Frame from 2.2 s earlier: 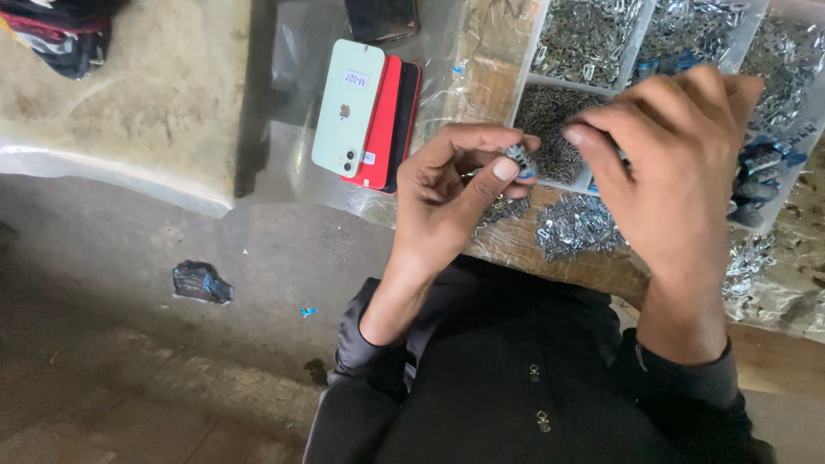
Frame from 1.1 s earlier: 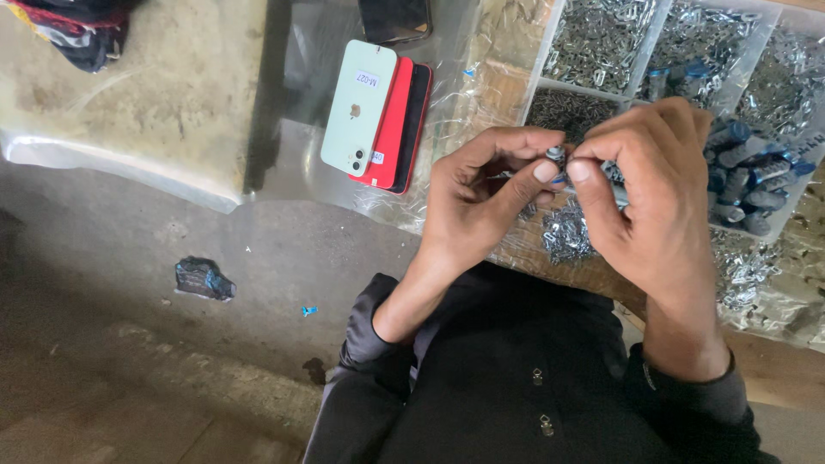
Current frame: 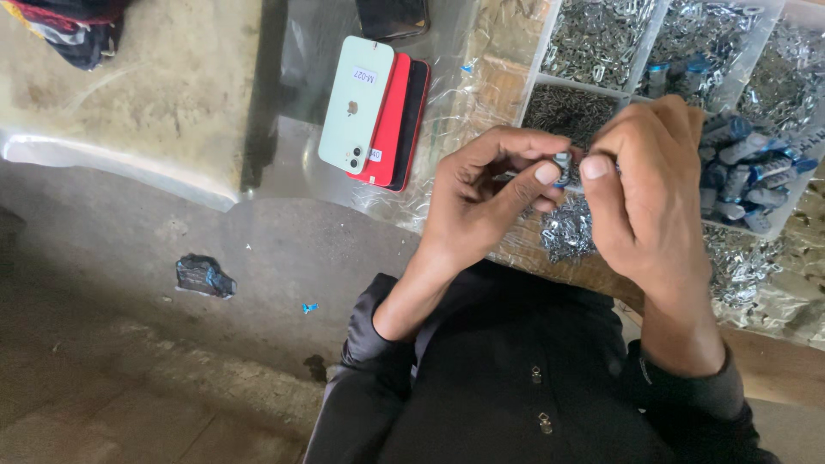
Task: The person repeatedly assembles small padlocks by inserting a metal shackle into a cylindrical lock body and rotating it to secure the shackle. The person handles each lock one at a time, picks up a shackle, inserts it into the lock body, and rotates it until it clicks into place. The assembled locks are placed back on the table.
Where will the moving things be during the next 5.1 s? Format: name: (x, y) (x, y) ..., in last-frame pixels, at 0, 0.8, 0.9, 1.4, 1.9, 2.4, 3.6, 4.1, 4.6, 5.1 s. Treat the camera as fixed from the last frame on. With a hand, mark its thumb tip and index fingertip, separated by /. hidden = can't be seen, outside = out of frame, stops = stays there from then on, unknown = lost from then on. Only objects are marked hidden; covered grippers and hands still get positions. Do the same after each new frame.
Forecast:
grey lock cylinder with blue cap: (563, 169) (557, 171) (556, 175) (562, 175) (567, 187) (611, 271) (640, 319) (628, 309) (618, 303) (567, 286)
left hand: (550, 172)/(557, 149) (546, 179)/(551, 159) (545, 178)/(552, 155) (552, 180)/(559, 161) (550, 187)/(558, 161) (601, 275)/(606, 246) (623, 318)/(637, 297) (613, 312)/(626, 287) (617, 309)/(625, 286) (566, 292)/(575, 270)
right hand: (582, 150)/(604, 163) (564, 173)/(581, 171) (566, 174)/(579, 167) (572, 179)/(590, 179) (804, 274)/outside (788, 305)/(808, 311) (653, 321)/(669, 322) (648, 311)/(657, 307) (618, 312)/(644, 328) (577, 305)/(589, 275)

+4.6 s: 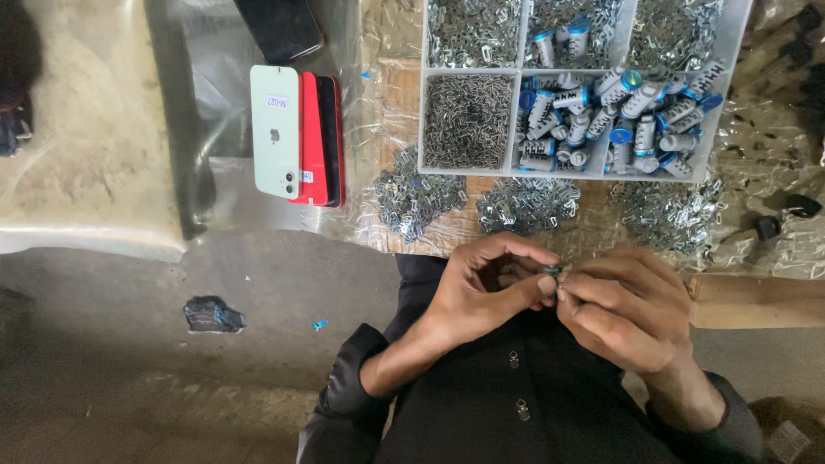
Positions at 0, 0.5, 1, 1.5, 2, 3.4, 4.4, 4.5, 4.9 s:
grey lock cylinder with blue cap: (552, 280) (499, 274) (519, 277) (510, 272) (412, 275) (453, 274) (421, 274) (419, 270) (441, 277)
left hand: (550, 287)/(555, 261) (499, 279)/(504, 256) (511, 283)/(517, 258) (506, 285)/(509, 263) (412, 278)/(405, 259) (444, 276)/(450, 256) (418, 274)/(414, 258) (414, 269)/(411, 253) (434, 279)/(436, 259)
right hand: (556, 288)/(577, 301) (529, 284)/(531, 253) (535, 288)/(543, 283) (515, 276)/(525, 275) (440, 285)/(439, 230) (470, 267)/(468, 266) (453, 266)/(458, 216) (449, 267)/(456, 224) (460, 271)/(464, 266)

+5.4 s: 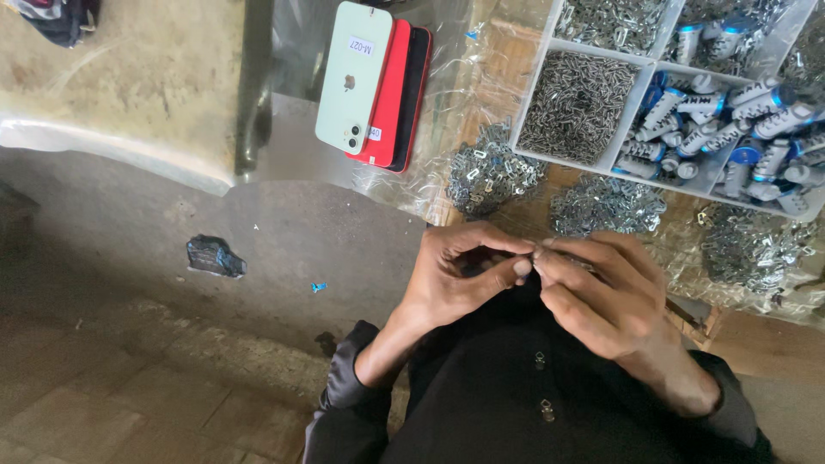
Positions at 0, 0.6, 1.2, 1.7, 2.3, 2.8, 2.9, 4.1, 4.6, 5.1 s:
grey lock cylinder with blue cap: (528, 262) (516, 260) (507, 254) (517, 257) (532, 277) (497, 244) (500, 246) (602, 297) (620, 300) (638, 312)
keys with black plastic heads: outside outside outside outside outside outside outside outside (753, 330) (681, 299)
left hand: (524, 269)/(529, 249) (511, 265)/(515, 251) (502, 250)/(505, 231) (511, 255)/(518, 235) (528, 281)/(535, 261) (491, 247)/(490, 222) (494, 247)/(494, 223) (595, 308)/(605, 277) (616, 312)/(624, 292) (639, 326)/(652, 294)
right hand: (533, 274)/(548, 283) (530, 263)/(539, 246) (523, 265)/(527, 248) (528, 263)/(543, 256) (534, 290)/(555, 277) (518, 269)/(523, 243) (523, 268)/(524, 253) outside (770, 349)/(742, 302) (651, 281)/(631, 277)

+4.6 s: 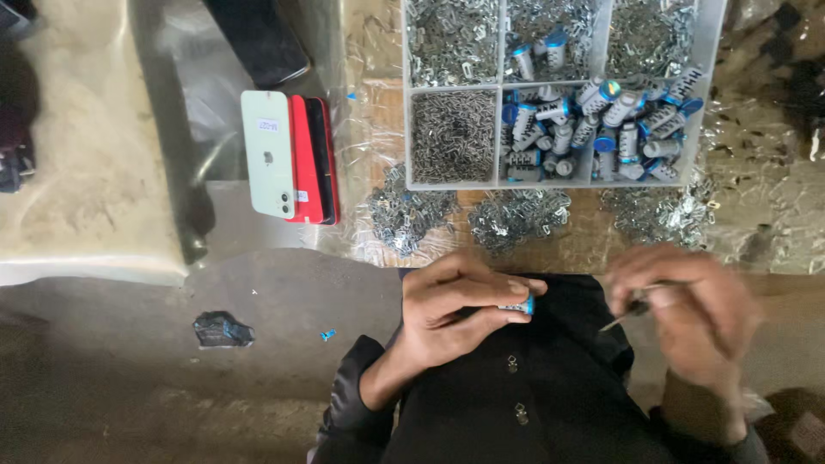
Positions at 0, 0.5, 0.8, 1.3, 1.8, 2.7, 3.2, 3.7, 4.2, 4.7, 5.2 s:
grey lock cylinder with blue cap: (517, 305) (539, 311) (533, 301) (542, 315) hidden hidden hidden hidden hidden hidden hidden
grey lock cylinder with blue cap: hidden hidden hidden hidden hidden hidden hidden (372, 178) (349, 186) (413, 167) (442, 180)
keys with black plastic heads: (638, 304) (579, 288) (588, 289) (594, 287) (561, 299) hidden hidden (741, 234) stops
left hand: (518, 317)/(516, 298) (538, 325)/(527, 298) (539, 317)/(525, 289) (549, 327)/(536, 294) (534, 328)/(539, 304) (503, 238)/(494, 216) (524, 146)/(524, 106) (399, 167)/(356, 166) (359, 191)/(343, 178) (414, 183)/(403, 157) (433, 190)/(430, 161)
right hand: (655, 318)/(628, 279) (551, 277)/(536, 278) (553, 278)/(548, 277) (561, 277)/(562, 294) (544, 333)/(552, 259) unknown

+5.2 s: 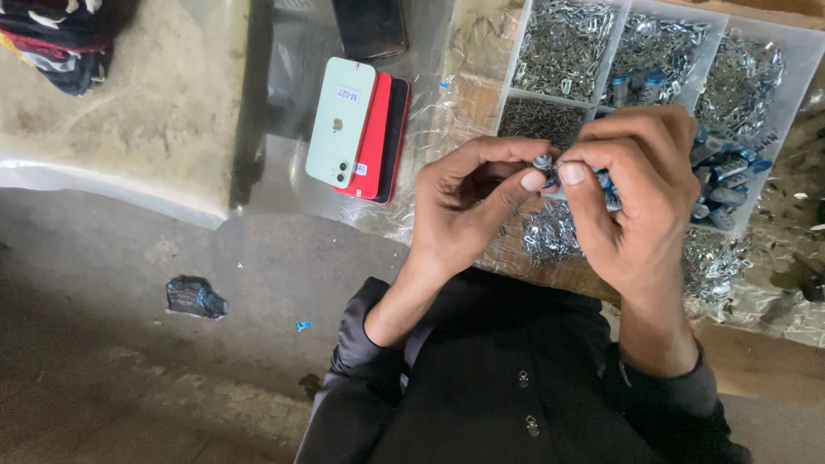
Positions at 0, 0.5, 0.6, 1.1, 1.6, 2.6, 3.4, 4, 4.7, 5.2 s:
grey lock cylinder with blue cap: (545, 171) (547, 173) (543, 173) (540, 180) (541, 179) (536, 193) (510, 179) (524, 172) (534, 179) (552, 175)
left hand: (534, 179)/(537, 152) (535, 181)/(540, 151) (531, 180)/(537, 146) (528, 183)/(534, 153) (531, 189)/(533, 164) (526, 199)/(530, 172) (498, 182)/(495, 162) (510, 178)/(510, 154) (527, 188)/(526, 168) (539, 180)/(542, 159)
right hand: (564, 156)/(575, 160) (564, 163)/(574, 164) (559, 168)/(570, 167) (555, 178)/(564, 177) (550, 186)/(561, 179) (546, 198)/(557, 192) (543, 158)/(562, 154) (548, 155)/(555, 158) (541, 169)/(559, 169) (602, 161)/(616, 149)

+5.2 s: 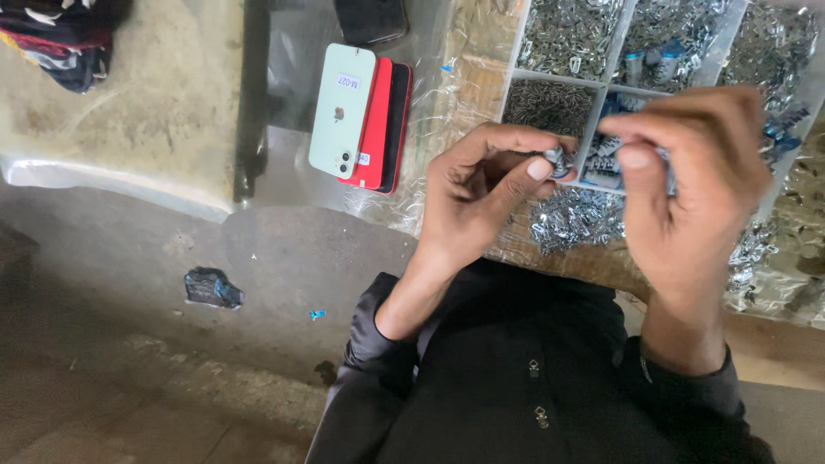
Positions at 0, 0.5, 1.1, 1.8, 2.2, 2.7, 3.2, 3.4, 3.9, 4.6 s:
grey lock cylinder with blue cap: (558, 161) (549, 177) (622, 297) (623, 308) (626, 306) (623, 328) (611, 307) (609, 303) (598, 307) (544, 285)
left hand: (544, 167)/(547, 145) (531, 183)/(532, 161) (609, 299)/(616, 275) (613, 313)/(626, 289) (615, 314)/(629, 291) (618, 335)/(625, 319) (609, 308)/(618, 291) (605, 305)/(617, 286) (594, 316)/(605, 299) (541, 286)/(548, 266)
right hand: (612, 145)/(628, 131) outside/(822, 272) (659, 299)/(681, 279) (650, 299)/(662, 302) (636, 304)/(649, 301) (619, 346)/(639, 331) (634, 296)/(653, 283) (645, 298)/(650, 298) (593, 318)/(615, 311) (574, 284)/(581, 280)

